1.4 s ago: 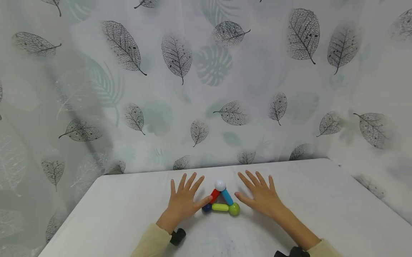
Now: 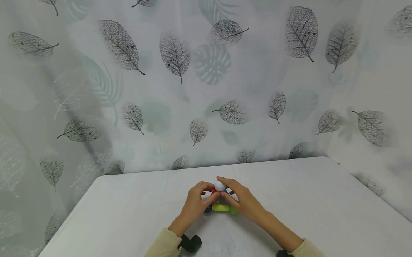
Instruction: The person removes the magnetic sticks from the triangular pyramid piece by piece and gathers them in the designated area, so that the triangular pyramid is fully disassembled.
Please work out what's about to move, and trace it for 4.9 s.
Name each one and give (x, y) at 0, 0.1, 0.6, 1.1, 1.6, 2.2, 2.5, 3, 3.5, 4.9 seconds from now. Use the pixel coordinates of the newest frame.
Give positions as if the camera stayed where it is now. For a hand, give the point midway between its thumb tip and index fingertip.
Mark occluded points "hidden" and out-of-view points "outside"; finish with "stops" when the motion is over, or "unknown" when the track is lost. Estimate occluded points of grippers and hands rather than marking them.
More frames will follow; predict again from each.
white magnetic ball: (220, 186) (219, 186) (220, 185) (220, 185) (221, 185) (221, 186) (221, 185) (222, 184) (226, 182) (232, 192)
red magnetic stick: (213, 193) (213, 193) (212, 193) (206, 194) (201, 195) (200, 200) (201, 201) (202, 201) hidden (192, 181)
multicolored magnetic stick-and-ball triangle: (220, 205) (220, 205) (220, 205) (220, 202) (220, 202) (221, 203) (221, 202) (222, 202) (219, 201) (204, 194)
left hand: (221, 192) (221, 191) (221, 190) (210, 185) (201, 186) (201, 193) (206, 192) (218, 209) (213, 206) (196, 195)
right hand: (222, 187) (222, 187) (222, 187) (222, 187) (222, 187) (222, 186) (222, 185) (224, 186) (227, 183) (233, 193)

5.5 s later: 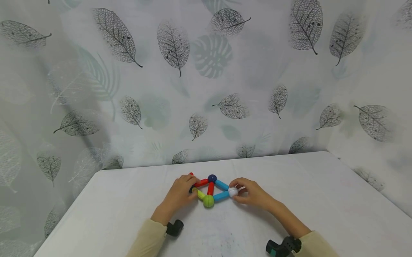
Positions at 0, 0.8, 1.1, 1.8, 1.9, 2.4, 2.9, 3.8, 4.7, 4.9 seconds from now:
white magnetic ball: (233, 192) (225, 200) (224, 199) (225, 198) (225, 198) (226, 197) (226, 200) (235, 183) (245, 173) (246, 173)
light blue magnetic stick: (221, 196) (212, 201) (212, 201) (211, 203) (213, 206) (212, 205) stops
multicolored magnetic stick-and-ball triangle: (204, 190) (197, 187) (197, 187) (195, 186) (190, 187) (189, 188) (187, 188) stops
left hand: (200, 188) (221, 202) (220, 202) (220, 201) (220, 198) (221, 194) (220, 191) stops
right hand: (234, 193) (223, 202) (222, 201) (223, 198) (223, 198) (224, 198) (225, 201) (234, 184) (246, 172) (246, 172)

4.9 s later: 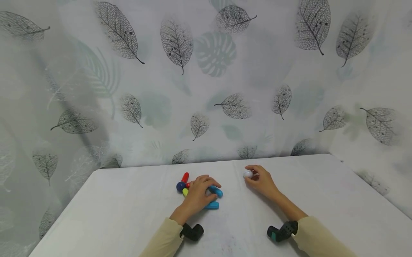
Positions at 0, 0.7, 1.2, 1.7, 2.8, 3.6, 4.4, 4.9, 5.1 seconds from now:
light blue magnetic stick: (217, 191) (216, 191) (216, 192) (216, 192) (218, 194) (220, 195) (221, 197) (230, 195) (236, 194)
light blue magnetic stick: (212, 205) (211, 205) (210, 206) (211, 206) (214, 211) stops
red magnetic stick: (185, 177) (185, 177) (185, 177) (185, 178) (182, 185) stops
multicolored magnetic stick-and-ball triangle: (187, 189) (198, 191) (198, 192) (198, 192) (198, 201) stops
left hand: (220, 191) (211, 185) (210, 185) (211, 185) (212, 189) stops
right hand: (248, 174) (252, 171) (246, 168) (247, 174) (239, 177) (221, 197) (222, 197) (231, 196) (237, 195)

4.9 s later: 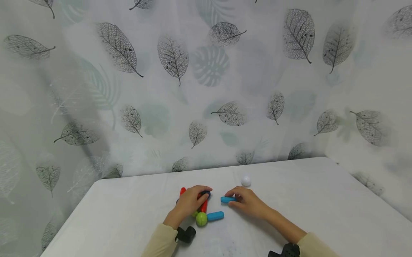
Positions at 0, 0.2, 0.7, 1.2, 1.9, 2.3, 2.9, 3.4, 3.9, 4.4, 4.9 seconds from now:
light blue magnetic stick: (228, 199) (234, 198) (249, 197) (258, 190) (260, 182) stops
light blue magnetic stick: (215, 216) (215, 216) (215, 216) (215, 216) (215, 217) (215, 217) (215, 215) (217, 215) (229, 216) (232, 214) (233, 214)
red magnetic stick: (182, 191) (183, 191) (182, 191) (182, 191) (182, 191) (182, 192) (182, 191) (182, 191) (189, 195) stops
multicolored magnetic stick-and-ball triangle: (199, 206) (199, 206) (199, 207) (198, 206) (199, 207) (199, 207) (198, 206) (199, 206) (208, 210) (212, 210) (211, 209)
right hand: (229, 200) (235, 199) (250, 197) (259, 190) (262, 182) (261, 181) (263, 178) (263, 183) (256, 190) (245, 200) (234, 215)

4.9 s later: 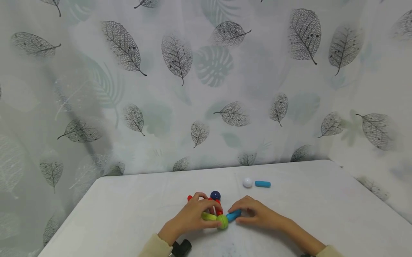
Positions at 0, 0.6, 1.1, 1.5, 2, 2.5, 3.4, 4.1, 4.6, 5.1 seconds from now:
light blue magnetic stick: (234, 215) (235, 213) (241, 208) (248, 206) (261, 199) (266, 195) stops
red magnetic stick: (190, 198) (190, 198) (190, 198) (190, 198) (189, 198) (190, 198) (193, 203) (205, 197) (213, 202) (226, 212)
multicolored magnetic stick-and-ball triangle: (212, 210) (213, 210) (213, 210) (213, 210) (212, 210) (213, 210) (211, 211) (211, 220) (212, 222) (215, 232)
left hand: (223, 219) (224, 218) (224, 218) (224, 219) (223, 220) (223, 219) (209, 204) (209, 210) (209, 208) (219, 213)
right hand: (235, 216) (234, 213) (241, 209) (248, 207) (261, 200) (267, 196) (268, 193) (255, 202) (243, 208) (232, 212)

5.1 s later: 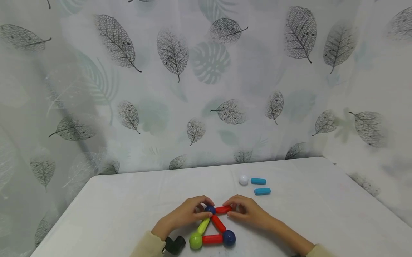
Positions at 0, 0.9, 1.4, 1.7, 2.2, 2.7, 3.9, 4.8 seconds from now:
red magnetic stick: (223, 210) (225, 208) (233, 207) (244, 205) (257, 205) (264, 203) (268, 202) (268, 202)
multicolored magnetic stick-and-ball triangle: (212, 230) (212, 232) (212, 232) (212, 232) (211, 231) (212, 232) (215, 233) (226, 243)
left hand: (215, 211) (215, 213) (215, 213) (215, 213) (215, 213) (216, 213) (222, 225) (235, 235)
right hand: (228, 210) (227, 207) (236, 207) (247, 206) (261, 205) (268, 203) (268, 198) (244, 229)

